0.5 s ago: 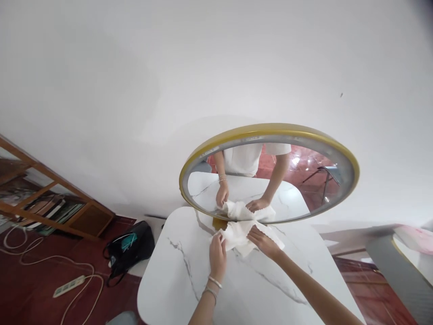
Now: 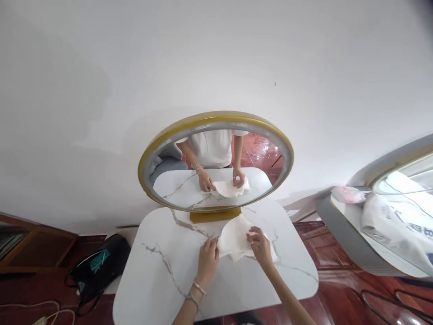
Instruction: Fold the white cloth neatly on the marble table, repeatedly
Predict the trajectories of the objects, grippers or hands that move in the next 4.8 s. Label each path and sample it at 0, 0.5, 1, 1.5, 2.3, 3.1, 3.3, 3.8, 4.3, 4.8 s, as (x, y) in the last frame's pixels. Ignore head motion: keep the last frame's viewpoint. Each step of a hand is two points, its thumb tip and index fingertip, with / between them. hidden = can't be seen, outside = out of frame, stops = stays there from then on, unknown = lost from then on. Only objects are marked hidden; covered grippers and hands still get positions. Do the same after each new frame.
white cloth with scalloped edges: (238, 239) (238, 247) (244, 256) (251, 263) (254, 266) (268, 248) (275, 248) (295, 247) (298, 235) (307, 252)
left hand: (213, 249)/(219, 239) (214, 263)/(220, 252) (238, 247)/(235, 246) (246, 250)/(246, 254) (251, 252)/(249, 252) (233, 254)/(229, 250) (235, 251)/(233, 250) (244, 243)/(240, 246) (247, 226)/(241, 221) (258, 249)/(247, 255)
right hand: (248, 235)/(249, 230) (245, 236)/(245, 236) (250, 246)/(252, 251) (253, 248)/(255, 250) (256, 247)/(259, 250) (305, 227)/(298, 225) (315, 225)/(308, 224) (339, 219)/(331, 216) (352, 223)/(342, 219) (365, 234)/(360, 231)

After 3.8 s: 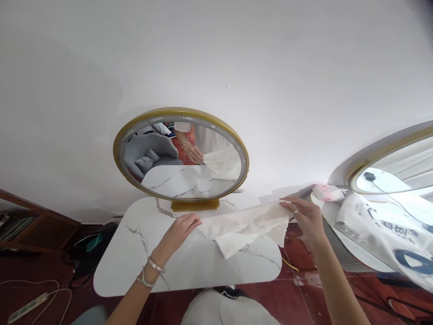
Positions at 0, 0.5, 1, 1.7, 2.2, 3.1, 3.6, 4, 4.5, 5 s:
white cloth with scalloped edges: (242, 227) (239, 214) (243, 228) (245, 245) (231, 241) (232, 224) (246, 225) (246, 225) (247, 226) (249, 249)
left hand: (201, 223)/(200, 226) (193, 202)/(194, 201) (201, 222)/(194, 228) (199, 230)/(199, 240) (216, 222)/(218, 212) (223, 199)/(220, 199) (238, 200)/(235, 198) (247, 220)/(244, 208) (250, 206)/(249, 197) (246, 278)/(248, 255)
right hand: (281, 204)/(279, 202) (289, 207)/(286, 204) (297, 215)/(296, 213) (305, 230)/(303, 229) (245, 221)/(244, 216) (232, 203)/(233, 195) (250, 208)/(249, 199) (252, 212)/(251, 203) (255, 223)/(255, 211) (261, 254)/(263, 238)

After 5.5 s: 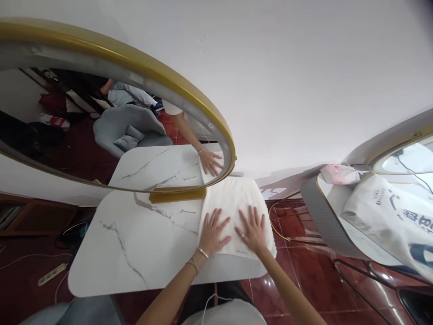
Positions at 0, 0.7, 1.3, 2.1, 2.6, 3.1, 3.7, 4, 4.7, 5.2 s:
white cloth with scalloped edges: (235, 217) (208, 246) (201, 243) (162, 236) (161, 232) (181, 237) (158, 241) (175, 246) (172, 243) (134, 237)
left hand: (229, 236)/(230, 218) (183, 216)/(177, 211) (188, 211)/(185, 199) (161, 202)/(158, 192) (159, 193)/(159, 186) (180, 240)/(175, 223) (158, 226)/(160, 214) (182, 225)/(180, 211) (167, 262)/(165, 244) (130, 246)/(129, 231)
right hand: (237, 227)/(240, 210) (227, 233)/(228, 219) (214, 216)/(214, 204) (172, 213)/(172, 199) (163, 217)/(166, 203) (189, 217)/(192, 202) (165, 227)/(164, 213) (179, 263)/(181, 243) (183, 224)/(187, 210) (148, 219)/(148, 205)

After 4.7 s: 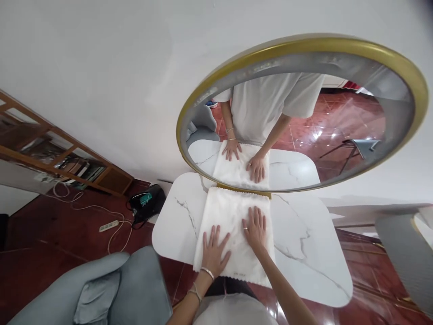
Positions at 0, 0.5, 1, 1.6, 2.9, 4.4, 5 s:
white cloth with scalloped edges: (235, 235) (201, 218) (198, 204) (188, 210) (184, 228) (190, 214) (234, 241)
left hand: (228, 250)/(230, 234) (195, 225)/(197, 211) (199, 183)/(201, 174) (182, 190)/(180, 181) (179, 244)/(182, 228) (191, 206)/(190, 193) (233, 239)/(237, 221)
right hand: (245, 220)/(252, 208) (212, 205)/(217, 193) (208, 187)/(215, 182) (187, 189)/(190, 178) (180, 251)/(182, 229) (200, 198)/(207, 187) (244, 233)/(255, 223)

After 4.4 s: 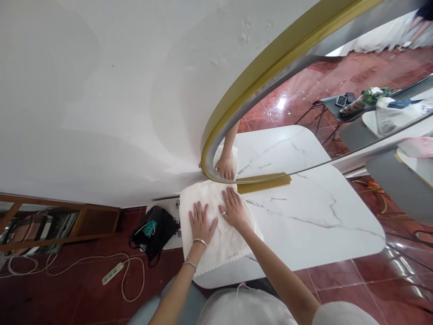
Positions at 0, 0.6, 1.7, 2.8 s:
white cloth with scalloped edges: (218, 227) (275, 235) (261, 253) (269, 156)
left hand: (214, 218)/(207, 205) (273, 234)/(270, 214) (228, 217)/(227, 218) (186, 131)/(189, 132)
right hand: (221, 206)/(223, 191) (280, 222)/(285, 209) (263, 216)/(257, 206) (348, 104)/(317, 119)

